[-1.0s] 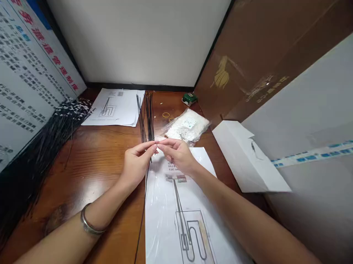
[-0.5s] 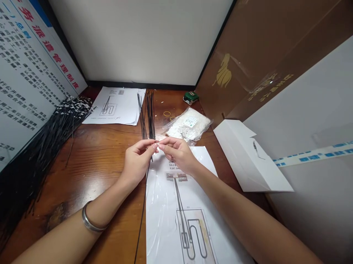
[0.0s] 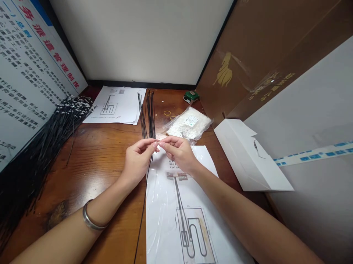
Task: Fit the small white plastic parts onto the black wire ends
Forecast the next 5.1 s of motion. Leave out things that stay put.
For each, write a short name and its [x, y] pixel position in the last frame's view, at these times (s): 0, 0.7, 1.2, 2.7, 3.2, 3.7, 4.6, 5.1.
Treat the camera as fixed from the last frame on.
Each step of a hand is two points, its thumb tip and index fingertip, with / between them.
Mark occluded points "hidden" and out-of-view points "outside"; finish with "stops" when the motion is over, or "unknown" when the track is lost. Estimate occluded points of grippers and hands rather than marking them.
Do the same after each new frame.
thin black wire: [145, 198] [149, 199] [150, 199] [141, 201] [139, 201] [138, 202] [135, 203] [135, 204]
left hand: [160, 143]/[159, 142] [161, 144]/[163, 149] [164, 146]/[164, 151] [162, 145]/[160, 146] [161, 146]/[160, 148] stops

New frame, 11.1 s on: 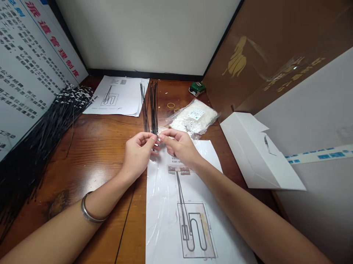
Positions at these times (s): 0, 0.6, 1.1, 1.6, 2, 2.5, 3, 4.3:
thin black wire: [132, 198] [131, 198] [133, 198] [141, 199] [143, 195] [68, 149] hidden hidden
small white plastic part: [159, 139] [160, 139] [160, 138] [161, 139] [173, 126] hidden hidden hidden
left hand: [159, 136]/[158, 138] [161, 136]/[159, 140] [160, 136]/[160, 140] [163, 138]/[161, 141] [166, 142]/[165, 141] [87, 107]/[88, 100] [153, 134]/[155, 134] unknown
right hand: [158, 135]/[160, 139] [159, 135]/[161, 140] [160, 135]/[161, 138] [160, 136]/[161, 139] [174, 121]/[173, 124] [195, 129]/[188, 126] [193, 128]/[189, 128] [169, 131]/[169, 133]

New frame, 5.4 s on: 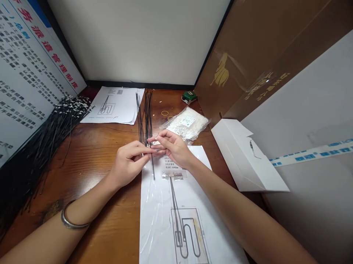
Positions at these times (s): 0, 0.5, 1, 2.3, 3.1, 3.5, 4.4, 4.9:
thin black wire: [152, 148] [158, 176] [148, 198] [135, 204] [134, 204] [136, 204] [134, 205] [122, 208]
small white plastic part: [159, 137] [160, 135] [158, 138] [155, 143] [155, 142] [156, 140] [156, 143] [158, 144]
left hand: [151, 154]/[157, 152] [160, 177]/[162, 184] [160, 162]/[157, 153] [156, 147]/[150, 151] [153, 146]/[149, 151] [153, 146]/[151, 151] [155, 153]/[157, 157] [155, 153]/[154, 159]

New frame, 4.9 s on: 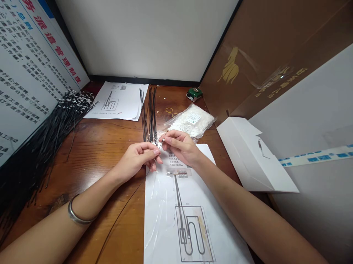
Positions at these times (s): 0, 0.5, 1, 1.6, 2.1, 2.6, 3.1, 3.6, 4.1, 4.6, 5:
thin black wire: [127, 204] [141, 203] [139, 204] [134, 202] [137, 203] [137, 203] [136, 205] [120, 207] stops
small white plastic part: [163, 140] [159, 146] [162, 140] [158, 144] [157, 143] [156, 143] [157, 144] [156, 144] [157, 145] [158, 146] [158, 148]
right hand: [165, 139]/[165, 141] [161, 144]/[160, 144] [164, 138]/[164, 138] [158, 143]/[159, 143] [158, 142]/[158, 142] [157, 143]/[157, 145] [157, 144]/[157, 145] [157, 144]/[158, 146] [157, 145]/[159, 146] [159, 144]/[161, 147] [157, 146]/[162, 149]

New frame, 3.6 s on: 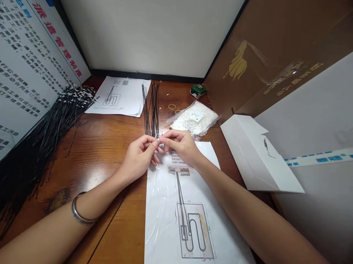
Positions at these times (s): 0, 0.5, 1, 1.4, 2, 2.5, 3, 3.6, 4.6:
thin black wire: [121, 202] [121, 203] [121, 204] [121, 204] [120, 205] [119, 207] [119, 208] [112, 208] [111, 209]
small white plastic part: [159, 141] [159, 142] [161, 143] [161, 144] [161, 145] [163, 147] [163, 147] [162, 154] [161, 152]
left hand: [162, 141]/[159, 146] [162, 142]/[159, 147] [164, 143]/[160, 148] [164, 145]/[161, 150] [162, 146]/[161, 150] [164, 150]/[164, 153] [163, 149]/[162, 155] [164, 155]/[159, 159] [164, 154]/[159, 157]
right hand: [159, 140]/[160, 142] [160, 141]/[162, 142] [161, 141]/[163, 144] [160, 142]/[164, 146] [160, 144]/[164, 146] [165, 146]/[167, 148] [164, 147]/[167, 150] [162, 153]/[166, 154] [161, 152]/[167, 153]

